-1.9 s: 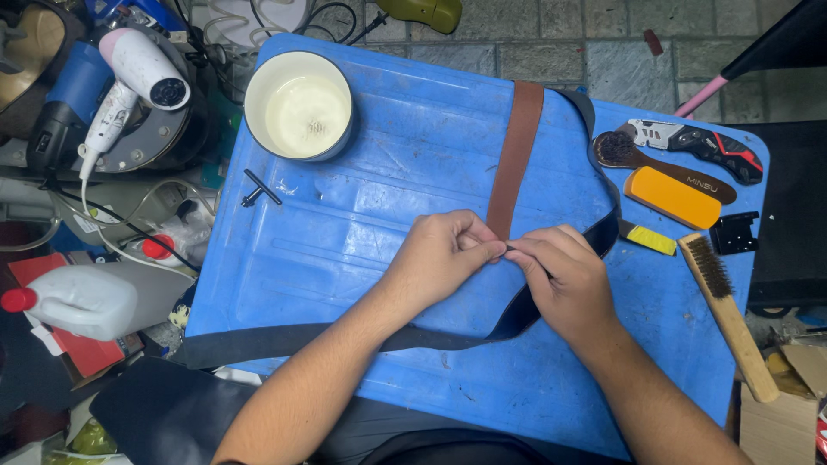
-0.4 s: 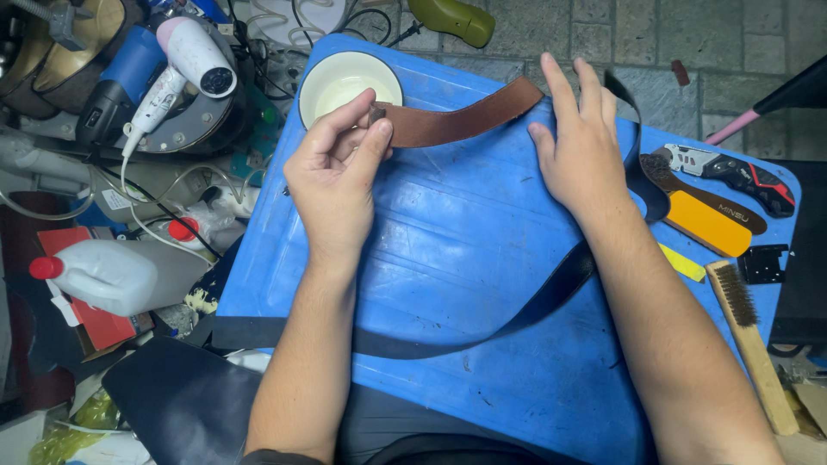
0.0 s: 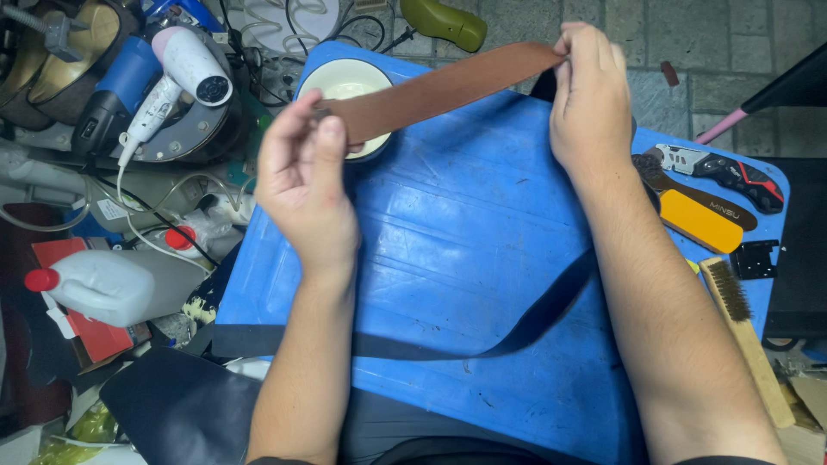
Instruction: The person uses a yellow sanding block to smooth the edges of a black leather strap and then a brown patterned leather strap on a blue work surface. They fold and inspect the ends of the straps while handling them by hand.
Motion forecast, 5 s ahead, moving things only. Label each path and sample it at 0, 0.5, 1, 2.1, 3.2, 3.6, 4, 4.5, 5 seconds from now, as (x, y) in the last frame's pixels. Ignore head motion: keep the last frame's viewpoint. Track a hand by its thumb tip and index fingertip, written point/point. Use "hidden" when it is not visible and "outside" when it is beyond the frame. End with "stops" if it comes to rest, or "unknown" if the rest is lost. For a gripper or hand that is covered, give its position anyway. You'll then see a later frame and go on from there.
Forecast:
brown patterned leather strap: (442, 88) (432, 74) (614, 226) (518, 326) (523, 287) (524, 285) (516, 289) (519, 294) (508, 297)
left hand: (331, 125)/(314, 93) (172, 142)/(151, 111) (337, 163)/(306, 139) (528, 257)/(525, 234) (520, 225)/(526, 205) (519, 228)/(524, 210) (515, 225)/(516, 208) (518, 229)/(519, 206) (511, 228)/(517, 211)
right hand: (568, 63)/(561, 52) (711, 63)/outside outside (542, 251)/(533, 229) (534, 229)/(537, 222) (538, 229)/(533, 207) (529, 228)/(528, 212) (534, 229)/(532, 215) (528, 231)/(521, 211)

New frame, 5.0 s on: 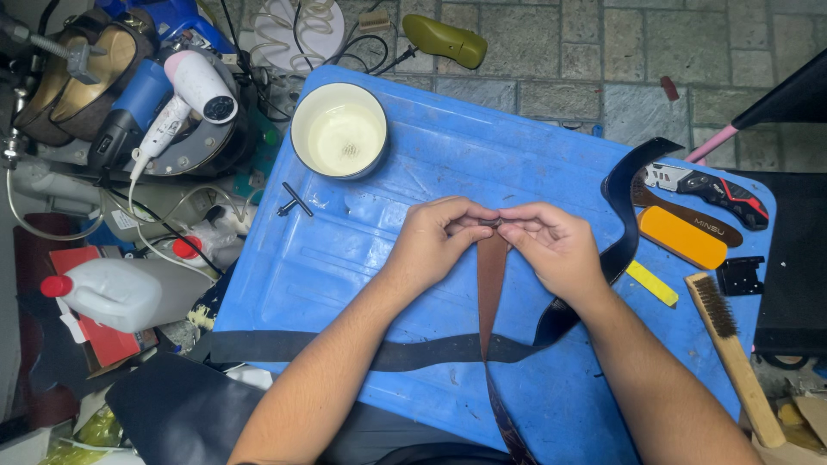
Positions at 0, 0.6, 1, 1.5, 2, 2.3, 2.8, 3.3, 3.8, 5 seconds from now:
brown patterned leather strap: (488, 297) (490, 294) (495, 294) (509, 314) (496, 295) (491, 295) (490, 294) (491, 290) (487, 287) (481, 295)
left hand: (488, 229)/(494, 213) (489, 231)/(495, 217) (493, 232)/(493, 217) (509, 253)/(502, 218) (501, 240)/(507, 211) (498, 232)/(498, 215) (495, 229)/(495, 211) (494, 231)/(494, 203) (491, 232)/(499, 206) (490, 236)/(492, 216)
right hand: (508, 233)/(501, 214) (508, 236)/(502, 216) (508, 239)/(502, 213) (517, 233)/(518, 219) (515, 231)/(515, 220) (515, 231)/(513, 216) (509, 236)/(508, 220) (512, 230)/(511, 212) (511, 231)/(508, 211) (507, 238)/(503, 218)

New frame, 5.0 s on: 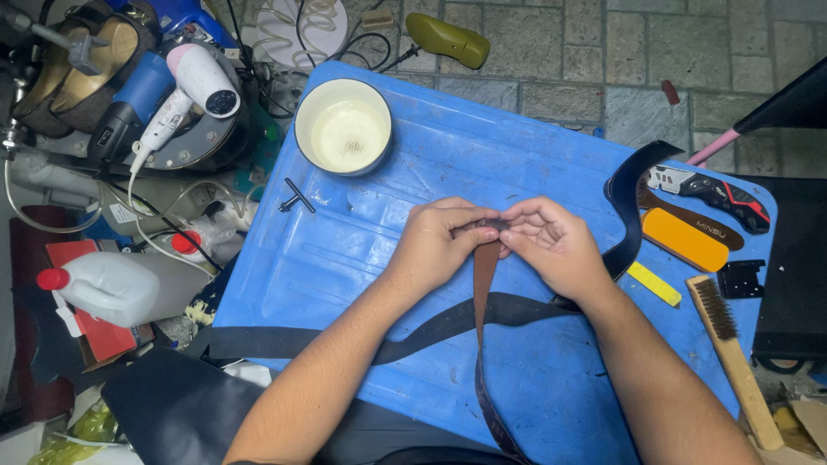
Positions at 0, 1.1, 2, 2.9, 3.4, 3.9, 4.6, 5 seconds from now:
brown patterned leather strap: (482, 294) (475, 297) (487, 292) (492, 286) (495, 284) (489, 288) (475, 292) (459, 293)
left hand: (492, 235)/(495, 215) (497, 221)/(495, 205) (499, 229)/(502, 207) (497, 238)/(502, 211) (498, 235)/(501, 207) (496, 232)/(496, 206) (492, 218)/(492, 202) (493, 229)/(493, 211)

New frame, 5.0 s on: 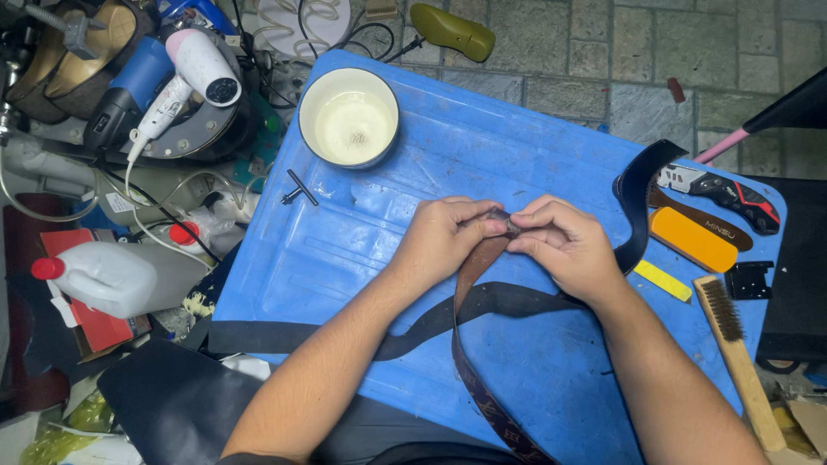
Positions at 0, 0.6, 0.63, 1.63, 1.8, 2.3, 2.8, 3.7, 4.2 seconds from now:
brown patterned leather strap: (463, 291) (465, 297) (465, 297) (474, 298) (485, 296) (500, 297) (488, 299) (492, 299) (475, 300)
right hand: (517, 243)/(517, 227) (528, 235)/(521, 220) (527, 236)/(521, 222) (530, 231)/(522, 209) (523, 232)/(516, 209) (521, 229)/(517, 205) (519, 237)/(518, 211) (519, 235)/(513, 210) (518, 245)/(513, 216)

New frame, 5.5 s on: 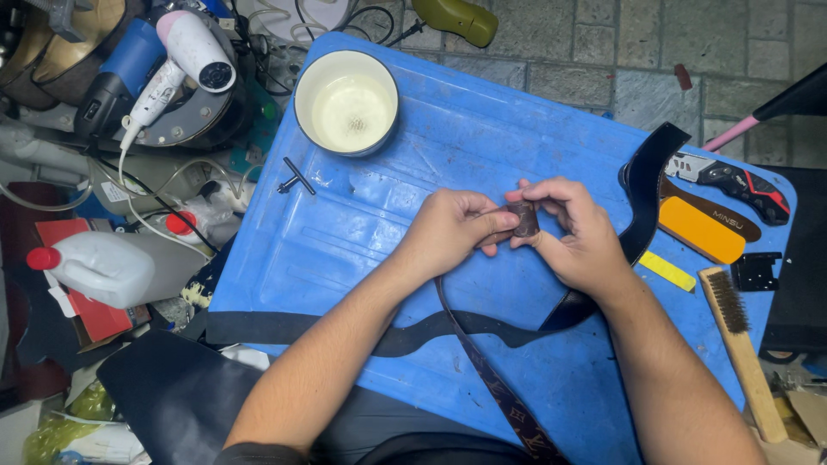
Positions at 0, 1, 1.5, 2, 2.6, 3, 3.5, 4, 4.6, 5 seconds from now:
brown patterned leather strap: (459, 331) (462, 334) (466, 328) (471, 330) (484, 324) (474, 330) (466, 328) (463, 326) stops
left hand: (516, 219)/(510, 228) (521, 227)/(500, 235) (512, 223)/(511, 230) (508, 229)/(517, 217) (520, 227)/(502, 221) (514, 227)/(526, 206) (506, 223)/(504, 219) (506, 231)/(516, 222) (513, 226)/(497, 226) (506, 229)/(502, 230)
right hand: (518, 233)/(530, 193) (509, 236)/(515, 186) (511, 235)/(522, 186) (512, 240)/(520, 186) (518, 220)/(509, 196) (510, 246)/(513, 192) (519, 221)/(509, 196) (499, 248)/(498, 203) (510, 222)/(505, 194) (508, 240)/(509, 203)

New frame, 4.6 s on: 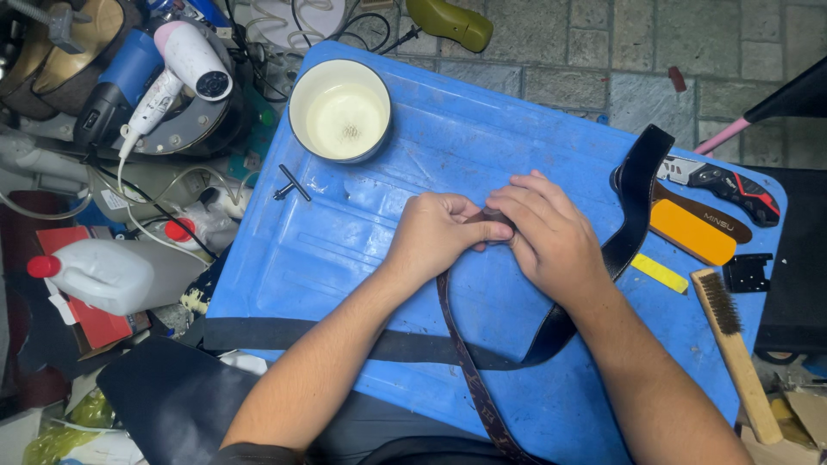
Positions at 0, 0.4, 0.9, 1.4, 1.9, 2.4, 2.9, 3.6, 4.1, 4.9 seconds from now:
brown patterned leather strap: (454, 331) (453, 332) (459, 327) (451, 330) (455, 326) (457, 327) (465, 332) (458, 338) (473, 338) (472, 335)
left hand: (505, 233)/(490, 233) (499, 236)/(495, 236) (497, 232)/(486, 224) (495, 236)/(496, 233) (488, 216)/(493, 221) (491, 217)/(494, 219) (514, 235)/(503, 215) (508, 248)/(495, 229) (501, 235)/(506, 197) (502, 237)/(510, 203)
right hand: (502, 229)/(496, 202) (500, 246)/(500, 211) (503, 236)/(495, 204) (485, 258)/(490, 214) (497, 248)/(499, 215) (494, 238)/(499, 208) (503, 238)/(498, 207) (504, 241)/(504, 210) (530, 229)/(518, 197) (516, 226)/(535, 193)

